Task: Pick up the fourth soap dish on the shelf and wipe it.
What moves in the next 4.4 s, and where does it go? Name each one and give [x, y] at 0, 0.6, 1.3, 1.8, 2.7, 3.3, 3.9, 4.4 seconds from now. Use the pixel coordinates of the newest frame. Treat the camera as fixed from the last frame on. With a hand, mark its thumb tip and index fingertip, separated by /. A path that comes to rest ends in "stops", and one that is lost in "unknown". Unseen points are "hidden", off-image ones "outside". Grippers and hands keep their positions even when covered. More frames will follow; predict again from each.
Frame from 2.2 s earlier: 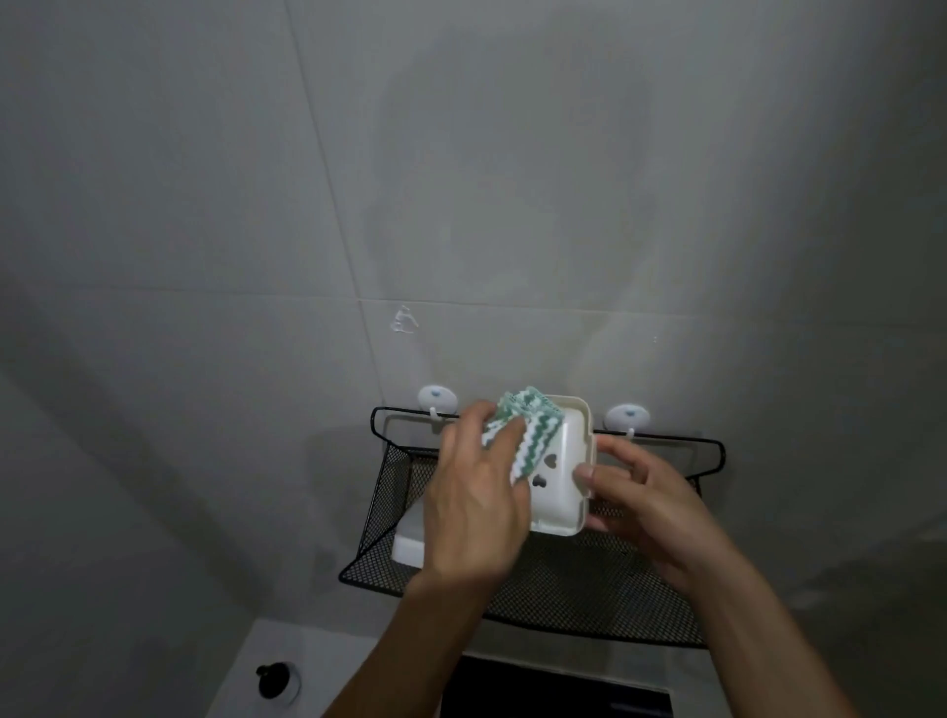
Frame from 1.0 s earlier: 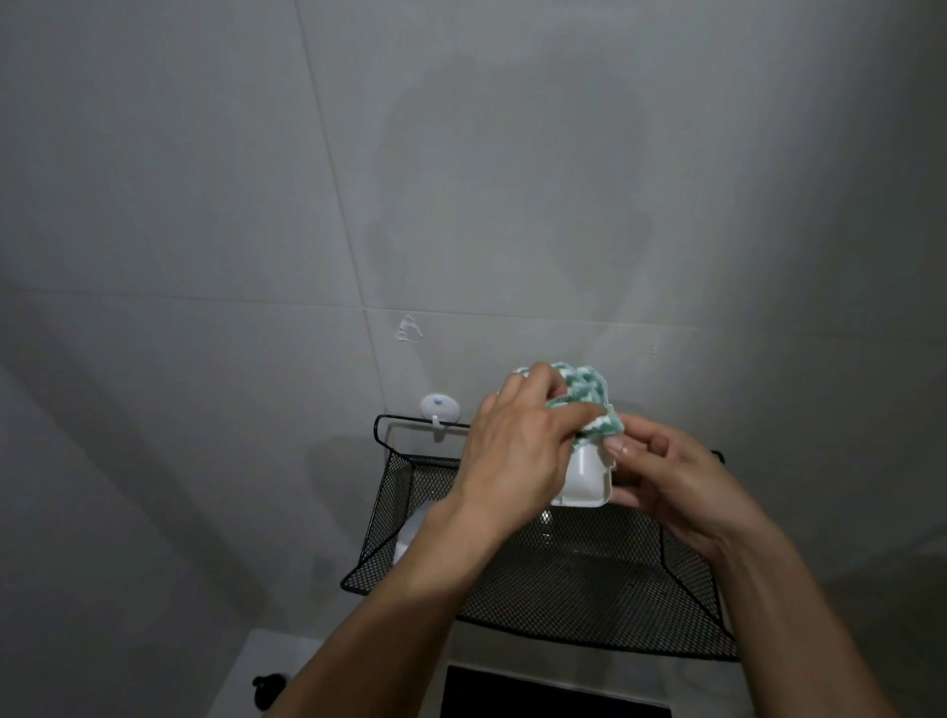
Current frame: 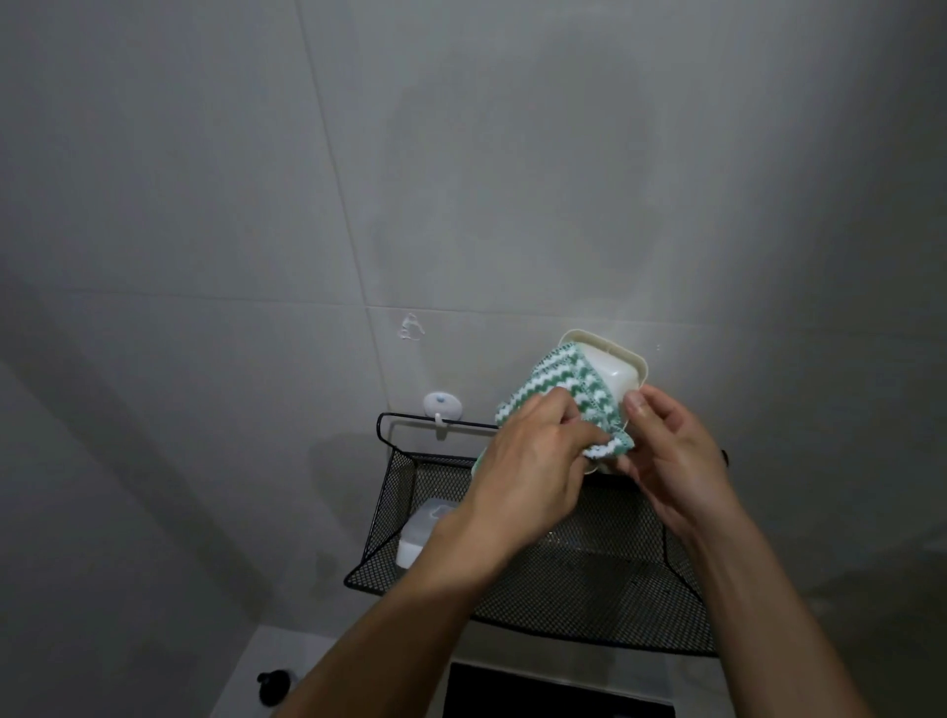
white soap dish with clear hinged lid: [604, 388] [610, 397] [609, 417] [630, 396] [613, 393] [600, 405] [574, 418] [577, 412]
green and white striped cloth: [565, 392] [547, 411] [593, 367] [606, 392] [566, 423] [527, 490] [480, 556] [479, 552]
left hand: [581, 449]/[601, 431] [542, 425]/[546, 420] [584, 376]/[589, 345] [590, 438]/[622, 421] [548, 443]/[563, 424] [499, 466]/[537, 453] [476, 529]/[487, 518] [508, 425]/[530, 418]
right hand: [624, 394]/[603, 387] [645, 400]/[625, 392] [625, 429]/[610, 403] [653, 409]/[638, 392] [640, 411]/[647, 396] [628, 419]/[637, 392] [607, 435]/[609, 404] [613, 440]/[601, 389]

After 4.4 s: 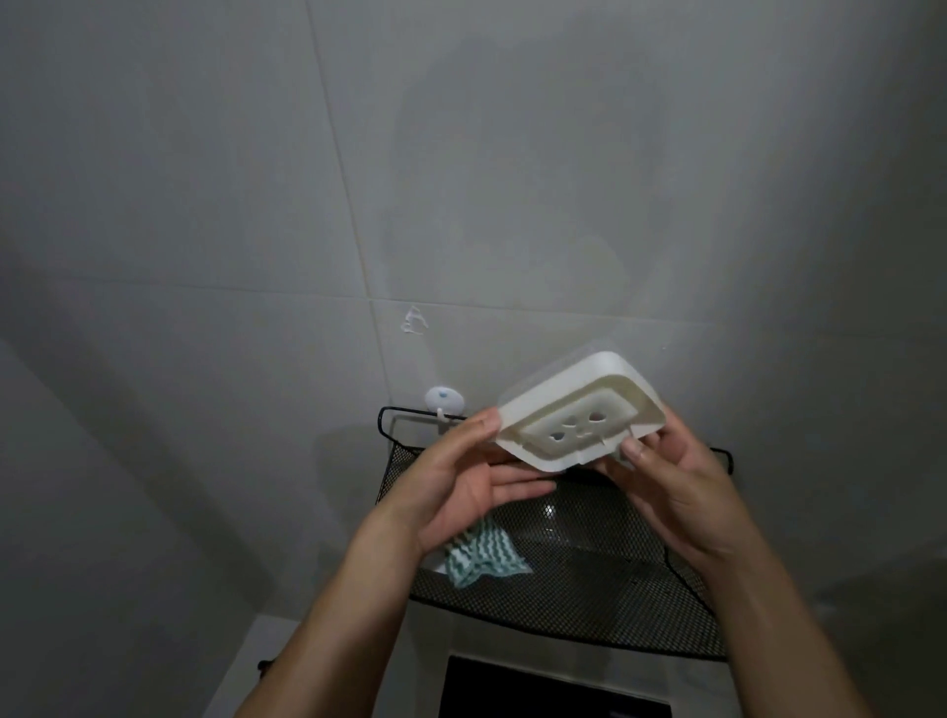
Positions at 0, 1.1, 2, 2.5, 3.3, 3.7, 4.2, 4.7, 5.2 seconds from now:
white soap dish with clear hinged lid: [580, 410] [546, 428] [575, 439] [576, 429] [581, 407] [580, 401] [569, 378] [582, 404] [587, 403]
green and white striped cloth: [482, 554] [482, 554] [473, 536] [505, 430] [537, 410] [554, 421] [601, 441] [591, 478] [574, 462]
left hand: [510, 421]/[533, 415] [488, 419]/[492, 376] [441, 512]/[448, 509] [497, 421]/[491, 411] [532, 425]/[541, 411] [551, 418]/[536, 378] [611, 440]/[606, 396] [576, 477]/[605, 456] [547, 456]/[582, 449]
right hand: [616, 440]/[605, 387] [602, 498]/[593, 420] [621, 487]/[614, 452] [613, 477]/[598, 435] [597, 455]/[588, 418] [591, 450]/[581, 412] [600, 443]/[592, 400] [616, 445]/[597, 422] [615, 441]/[600, 422]

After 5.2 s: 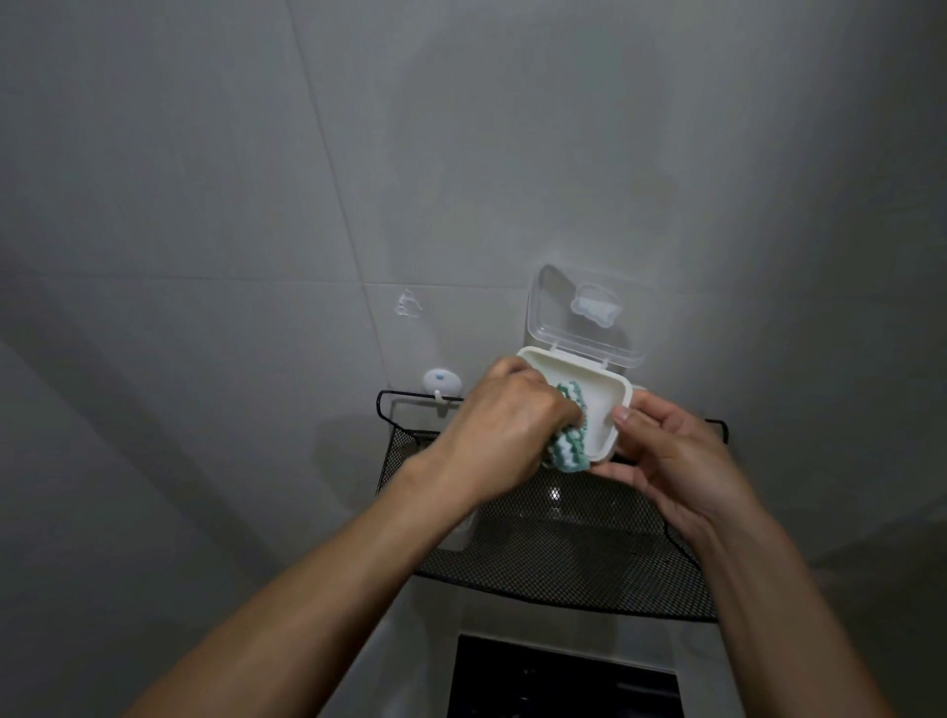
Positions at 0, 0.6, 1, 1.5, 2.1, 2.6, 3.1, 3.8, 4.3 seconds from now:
white soap dish with clear hinged lid: [582, 378] [583, 386] [579, 392] [591, 386] [567, 409] [574, 400] [571, 399] [516, 405] [518, 427]
green and white striped cloth: [567, 432] [537, 415] [581, 412] [537, 408] [528, 444] [459, 516] [429, 521] stops
left hand: [543, 431]/[577, 422] [514, 419]/[552, 407] [573, 404]/[586, 398] [521, 416]/[527, 416] [520, 461]/[539, 439] [441, 510]/[468, 496] [494, 465]/[487, 432] [462, 380]/[475, 360] [502, 360]/[524, 348]
right hand: [610, 414]/[595, 397] [625, 419]/[605, 401] [610, 422]/[586, 402] [633, 416]/[616, 395] [608, 433]/[593, 416] [614, 434]/[603, 414] [598, 451]/[593, 417] [624, 429]/[601, 413] [576, 482]/[554, 475]

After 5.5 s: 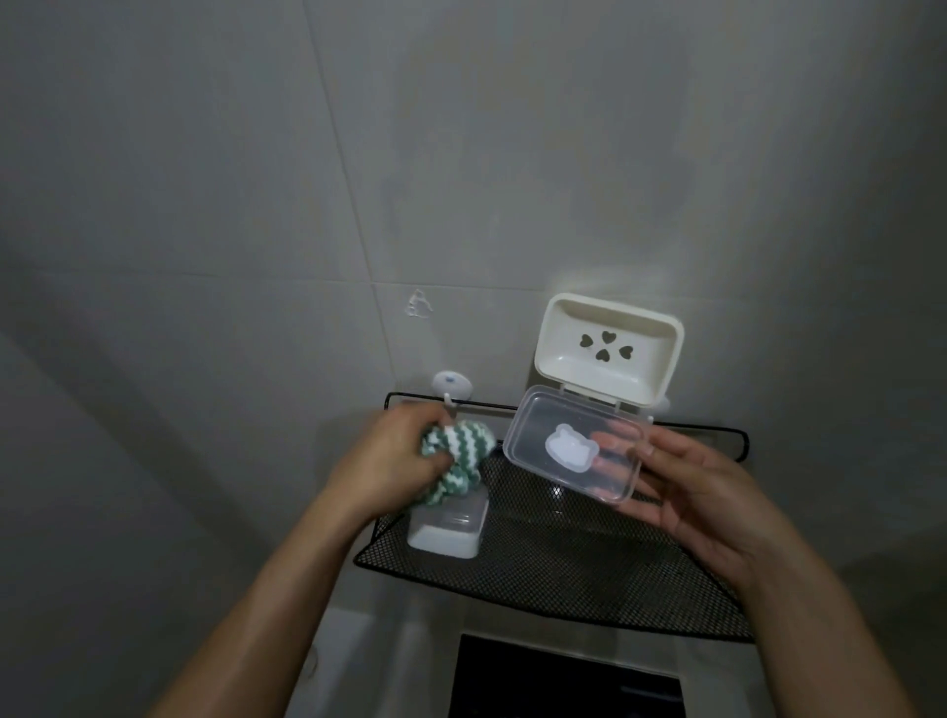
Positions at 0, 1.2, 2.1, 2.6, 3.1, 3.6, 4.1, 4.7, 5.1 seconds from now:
white soap dish with clear hinged lid: [596, 382] [572, 366] [574, 359] [604, 345] [610, 361] [605, 374] [623, 372] [604, 371] [613, 384]
green and white striped cloth: [456, 456] [523, 411] [556, 416] [613, 442] [594, 477] [553, 452] [568, 455] [613, 426] [562, 426]
left hand: [441, 456]/[449, 444] [521, 396]/[510, 401] [550, 387]/[538, 385] [621, 425]/[624, 417] [599, 472]/[617, 457] [552, 444]/[576, 438] [574, 455]/[589, 439] [609, 448]/[611, 418] [557, 418]/[548, 416]
right hand: [633, 451]/[604, 429] [610, 432]/[584, 412] [603, 424]/[578, 408] [629, 414]/[598, 395] [629, 428]/[605, 412] [636, 438]/[609, 428] [651, 437]/[624, 421] [635, 440]/[610, 429] [649, 447]/[623, 437]

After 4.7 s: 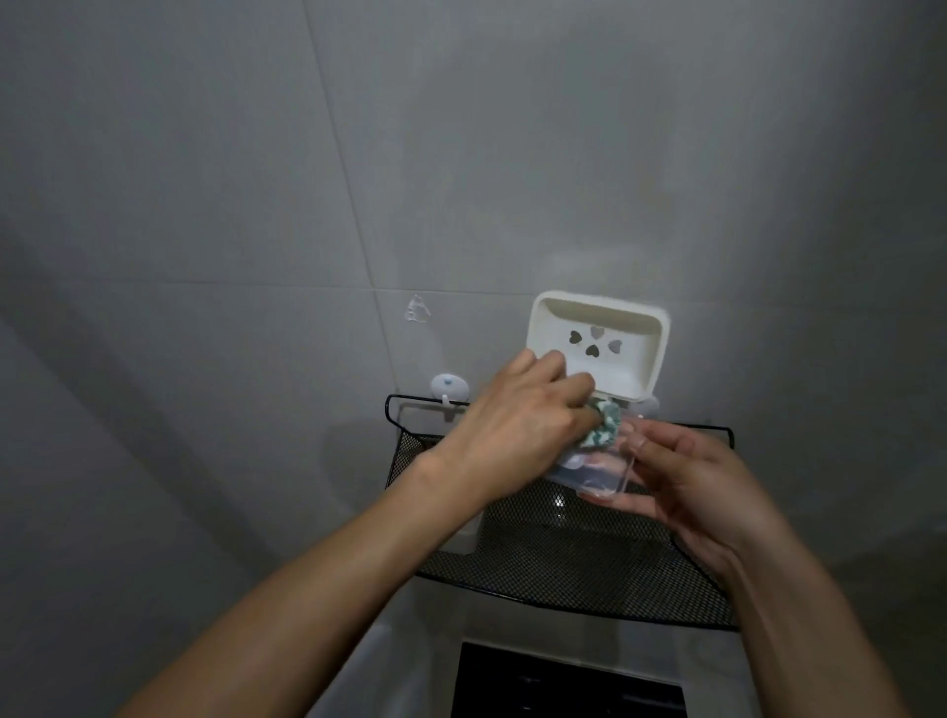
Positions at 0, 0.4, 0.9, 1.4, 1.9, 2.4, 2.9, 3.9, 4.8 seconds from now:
white soap dish with clear hinged lid: [593, 373] [602, 386] [599, 396] [593, 393] [584, 394] [591, 385] [570, 376] [489, 465] [299, 449]
green and white striped cloth: [599, 423] [553, 426] [510, 497] [552, 490] [502, 470] [445, 503] [438, 522] stops
left hand: [598, 446]/[600, 418] [549, 418]/[541, 418] [518, 458]/[523, 469] [547, 459]/[593, 468] [494, 432]/[528, 436] [433, 465]/[453, 449] [463, 440]/[460, 438] [454, 364]/[472, 364] [242, 533]/[200, 435]
right hand: [623, 439]/[600, 429] [637, 446]/[613, 436] [640, 451]/[614, 448] [623, 447]/[602, 442] [616, 453]/[593, 445] [617, 443]/[599, 432] [579, 449]/[562, 429] [547, 470]/[530, 440] [376, 457]/[340, 387]

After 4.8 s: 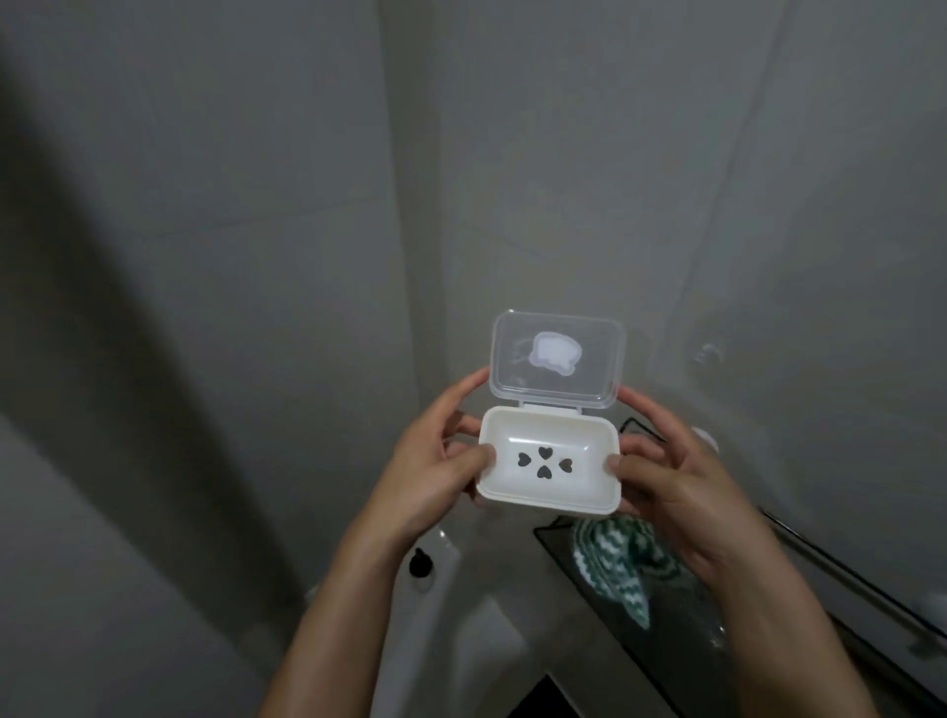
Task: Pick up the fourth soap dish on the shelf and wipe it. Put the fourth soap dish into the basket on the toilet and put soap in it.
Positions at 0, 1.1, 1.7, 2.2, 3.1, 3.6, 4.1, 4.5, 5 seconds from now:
right hand: [603, 468]/[606, 392] outside unknown

